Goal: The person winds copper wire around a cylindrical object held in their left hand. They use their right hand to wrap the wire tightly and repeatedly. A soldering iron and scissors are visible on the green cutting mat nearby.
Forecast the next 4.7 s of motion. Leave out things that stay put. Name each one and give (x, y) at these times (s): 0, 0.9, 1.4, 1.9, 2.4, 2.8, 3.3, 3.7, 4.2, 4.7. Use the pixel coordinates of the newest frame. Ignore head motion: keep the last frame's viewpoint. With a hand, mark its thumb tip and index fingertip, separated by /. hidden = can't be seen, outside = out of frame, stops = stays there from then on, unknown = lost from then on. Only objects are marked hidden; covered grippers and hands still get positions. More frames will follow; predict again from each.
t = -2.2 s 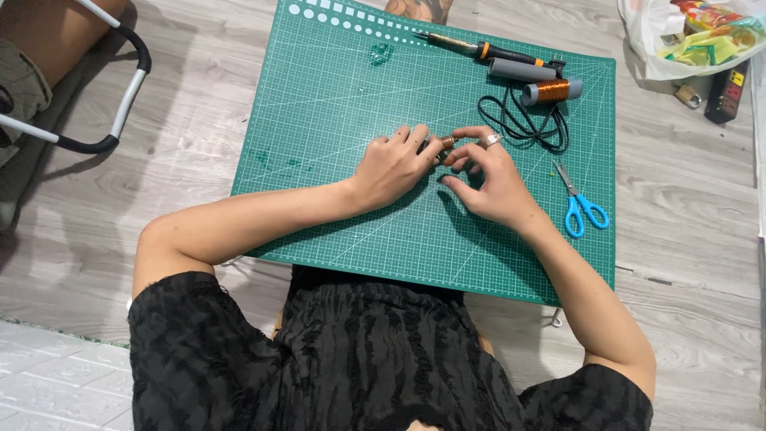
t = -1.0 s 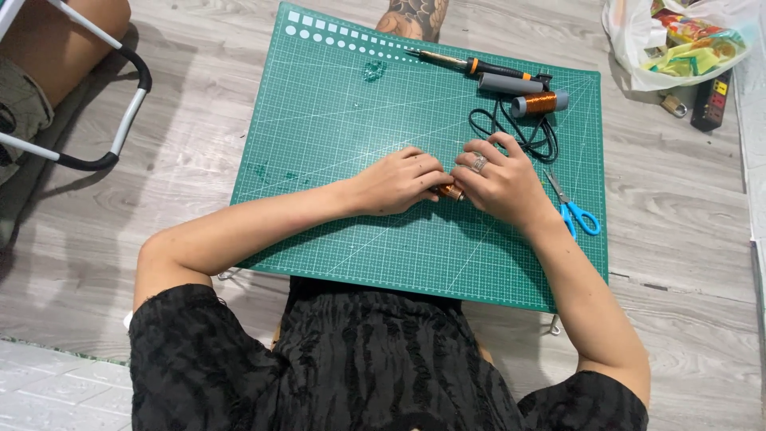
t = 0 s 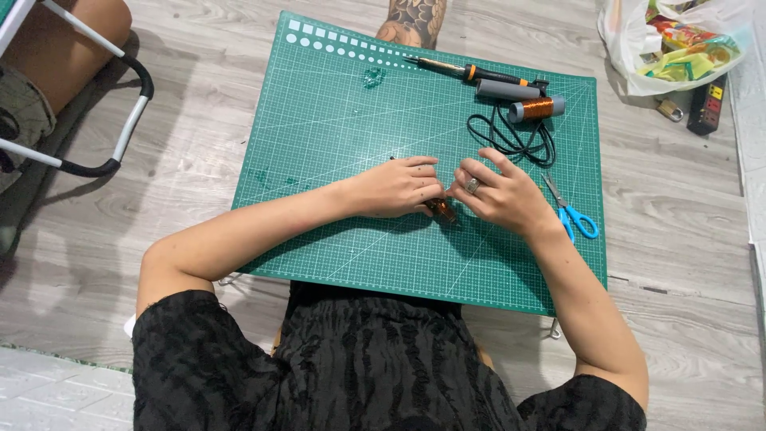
left hand: (433, 215)/(439, 190) (431, 210)/(439, 190) (436, 204)/(440, 184) (432, 194)/(442, 181) (436, 192)/(441, 180) (435, 190)/(448, 177) (440, 196)/(445, 185) (435, 219)/(439, 190) (422, 233)/(432, 193) (422, 210)/(428, 195)

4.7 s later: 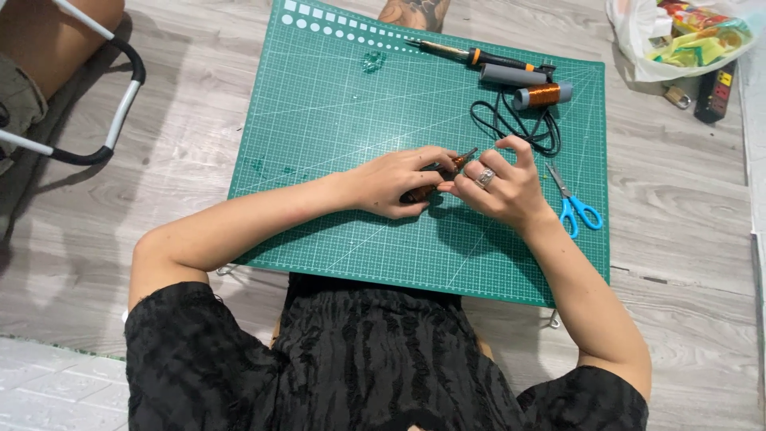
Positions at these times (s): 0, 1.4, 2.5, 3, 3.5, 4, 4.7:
copper-wound motor armature: (433, 180) (440, 178) (422, 160) (412, 161) (407, 156) stops
left hand: (426, 203)/(432, 188) (431, 187)/(442, 147) (422, 134)/(446, 128) (432, 145)/(436, 140) (424, 141)/(425, 135) (424, 140)/(423, 130) (421, 137)/(419, 126)
right hand: (451, 169)/(465, 178) (457, 150)/(478, 161) (457, 145)/(466, 162) (445, 156)/(454, 167) (446, 161)/(463, 136) (429, 179)/(430, 184) (415, 218)/(421, 219)

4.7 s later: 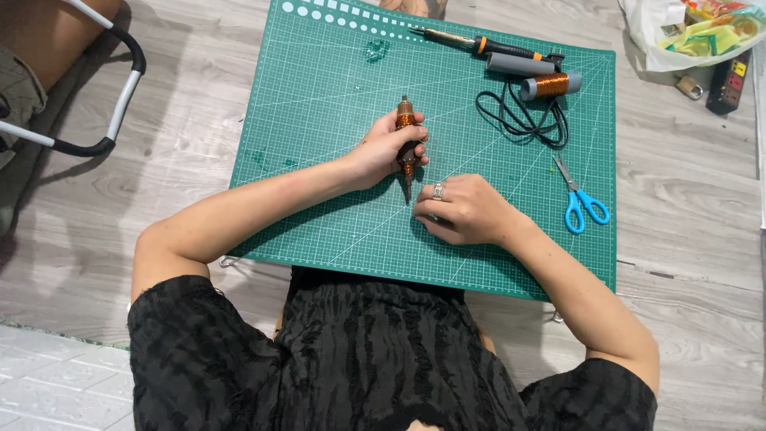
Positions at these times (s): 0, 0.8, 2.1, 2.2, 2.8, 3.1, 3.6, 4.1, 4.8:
left hand: (424, 129)/(421, 118) (416, 125)/(411, 116) stops
right hand: (417, 212)/(423, 213) (445, 182)/(437, 195) (427, 164)/(425, 164) (433, 162)/(430, 166) (428, 186)/(425, 194) (483, 146)/(471, 148) (476, 160)/(448, 156) (431, 170)/(426, 168) (423, 196)/(413, 199)

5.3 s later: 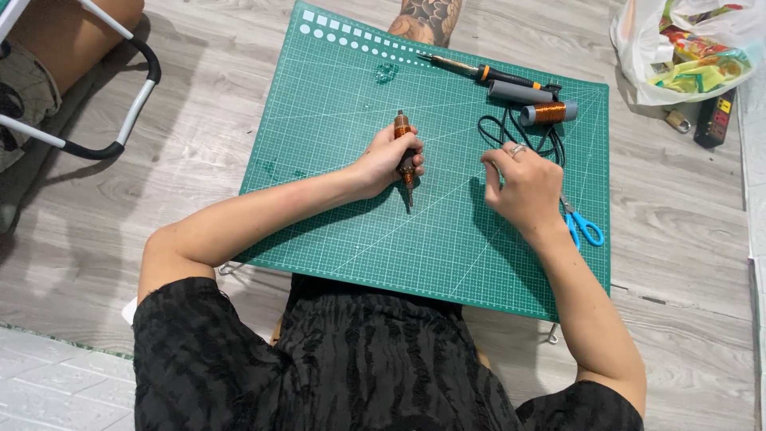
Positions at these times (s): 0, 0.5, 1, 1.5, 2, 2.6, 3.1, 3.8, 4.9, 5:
right hand: (491, 160)/(488, 160) (440, 183)/(432, 181) (423, 206)/(418, 208) (419, 223)/(419, 225) (489, 163)/(482, 171) (435, 187)/(423, 184) (435, 189)/(427, 191) (491, 169)/(473, 169) (434, 190)/(426, 187) (429, 198)/(420, 198)

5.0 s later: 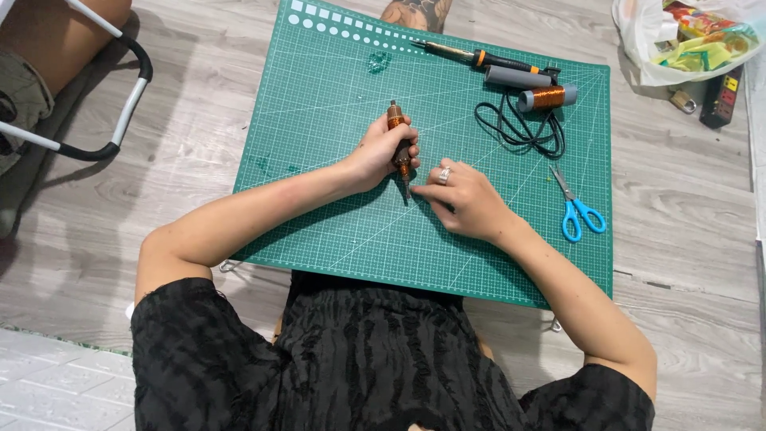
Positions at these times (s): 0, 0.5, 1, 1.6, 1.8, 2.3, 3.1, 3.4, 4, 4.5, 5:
right hand: (427, 190)/(417, 191) (476, 165)/(457, 170) (459, 161)/(455, 157) (446, 174)/(433, 179) (452, 167)/(433, 166) (426, 208)/(413, 217) (481, 169)/(474, 187) (462, 211)/(459, 212) (431, 181)/(425, 183) (436, 180)/(426, 180) (445, 185)/(424, 188)

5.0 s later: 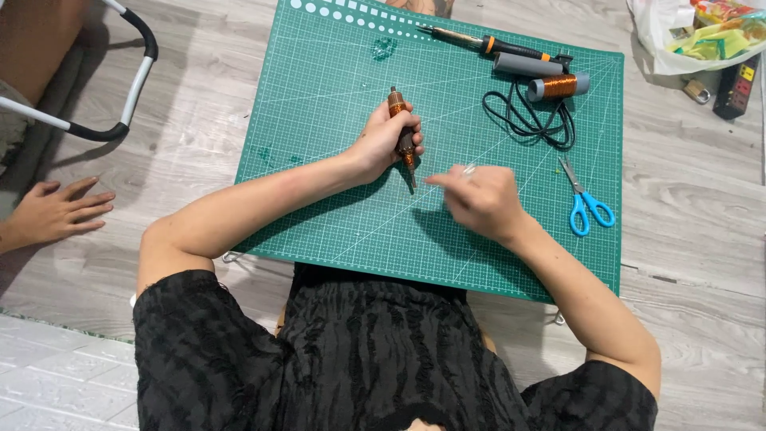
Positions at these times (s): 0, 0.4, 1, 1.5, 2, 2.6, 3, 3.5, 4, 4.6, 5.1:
right hand: (450, 174)/(429, 176) (485, 151)/(474, 156) (439, 156)/(430, 160) (433, 185)/(419, 185) (448, 180)/(422, 176) (483, 152)/(465, 152) (437, 161)/(430, 162) (423, 185)/(418, 186) (435, 180)/(423, 186) (495, 131)/(477, 134) (441, 168)/(432, 165)

